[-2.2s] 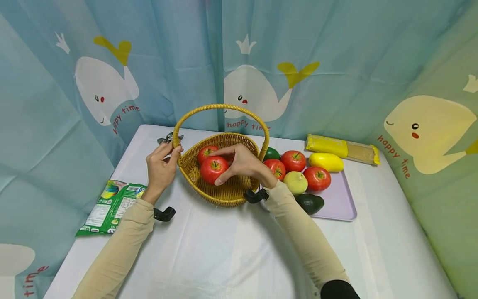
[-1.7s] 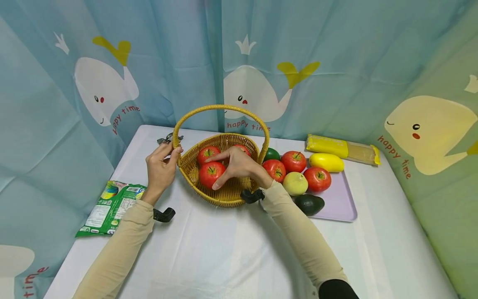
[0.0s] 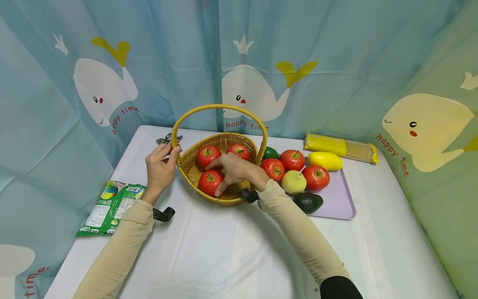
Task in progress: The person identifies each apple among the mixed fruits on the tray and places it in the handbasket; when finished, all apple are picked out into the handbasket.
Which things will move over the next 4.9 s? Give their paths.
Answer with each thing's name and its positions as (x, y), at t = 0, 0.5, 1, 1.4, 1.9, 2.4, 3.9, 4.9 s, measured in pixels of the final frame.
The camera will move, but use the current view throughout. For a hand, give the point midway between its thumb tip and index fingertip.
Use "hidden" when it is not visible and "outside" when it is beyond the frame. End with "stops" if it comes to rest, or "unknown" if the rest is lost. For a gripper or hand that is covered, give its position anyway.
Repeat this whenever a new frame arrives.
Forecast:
right hand: (220, 183) (223, 182) (222, 182) (225, 180) (241, 179) (285, 183) (328, 178) (329, 177)

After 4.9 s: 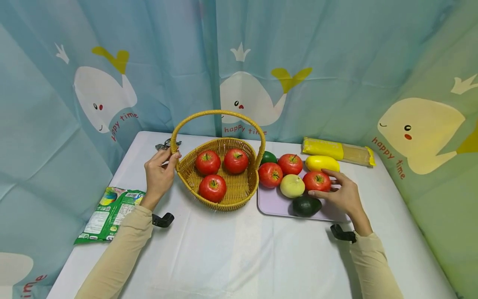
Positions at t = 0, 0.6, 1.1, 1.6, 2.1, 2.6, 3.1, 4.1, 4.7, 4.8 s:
red apple: (317, 183) (319, 181) (320, 179) (309, 177) (291, 177) (279, 174) (267, 173) (253, 176) (245, 173) (244, 173)
right hand: (327, 180) (331, 180) (331, 177) (320, 175) (303, 174) (290, 173) (278, 171) (262, 176) (254, 172) (253, 173)

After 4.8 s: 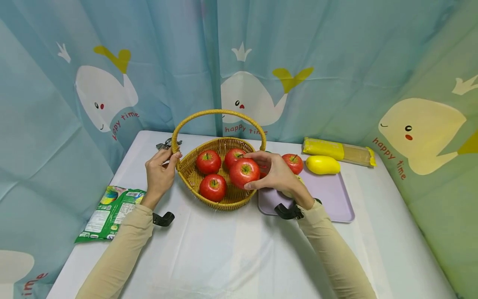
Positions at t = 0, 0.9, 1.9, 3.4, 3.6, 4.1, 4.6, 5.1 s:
red apple: (244, 173) (236, 175) (237, 180) (239, 184) stops
right hand: (253, 172) (243, 173) (244, 179) (245, 180) (247, 179) (268, 173) (280, 166) (280, 169)

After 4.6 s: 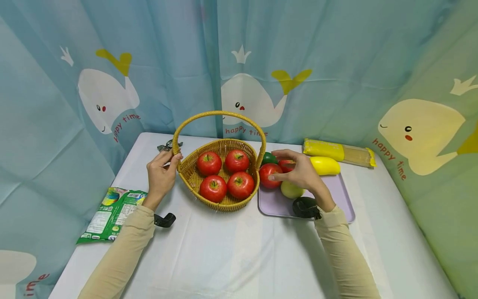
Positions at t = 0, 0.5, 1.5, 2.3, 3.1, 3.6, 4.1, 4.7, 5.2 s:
red apple: (270, 176) (270, 176) (270, 174) (272, 172) (276, 162) (278, 160) (278, 163) (277, 165) (267, 168)
right hand: (280, 166) (280, 170) (278, 177) (279, 173) (284, 162) (287, 159) (290, 160) (287, 162) (275, 165)

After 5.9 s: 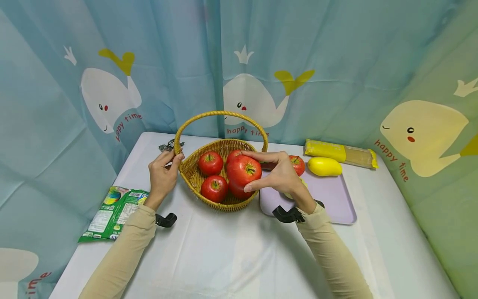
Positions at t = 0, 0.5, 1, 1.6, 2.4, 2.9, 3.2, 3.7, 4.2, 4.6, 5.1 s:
red apple: (243, 171) (225, 171) (217, 168) (211, 163) (204, 164) (196, 169) stops
right hand: (253, 170) (233, 169) (224, 166) (218, 160) (209, 162) (202, 166) (203, 165) (204, 166) (213, 164) (237, 165) (273, 160)

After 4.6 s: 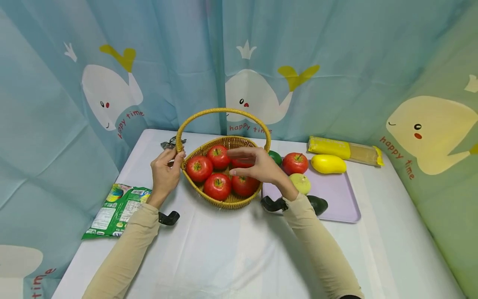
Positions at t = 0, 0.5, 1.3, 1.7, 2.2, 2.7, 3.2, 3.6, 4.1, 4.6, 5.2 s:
red apple: (295, 164) (295, 164) (295, 164) (294, 164) (295, 163) (296, 162) (301, 153) (301, 149) (295, 149) (280, 155) (250, 168)
right hand: (239, 163) (276, 158) (305, 152) (303, 158) (302, 160) (304, 158) (312, 149) (312, 144) (305, 145) (291, 153) (262, 165)

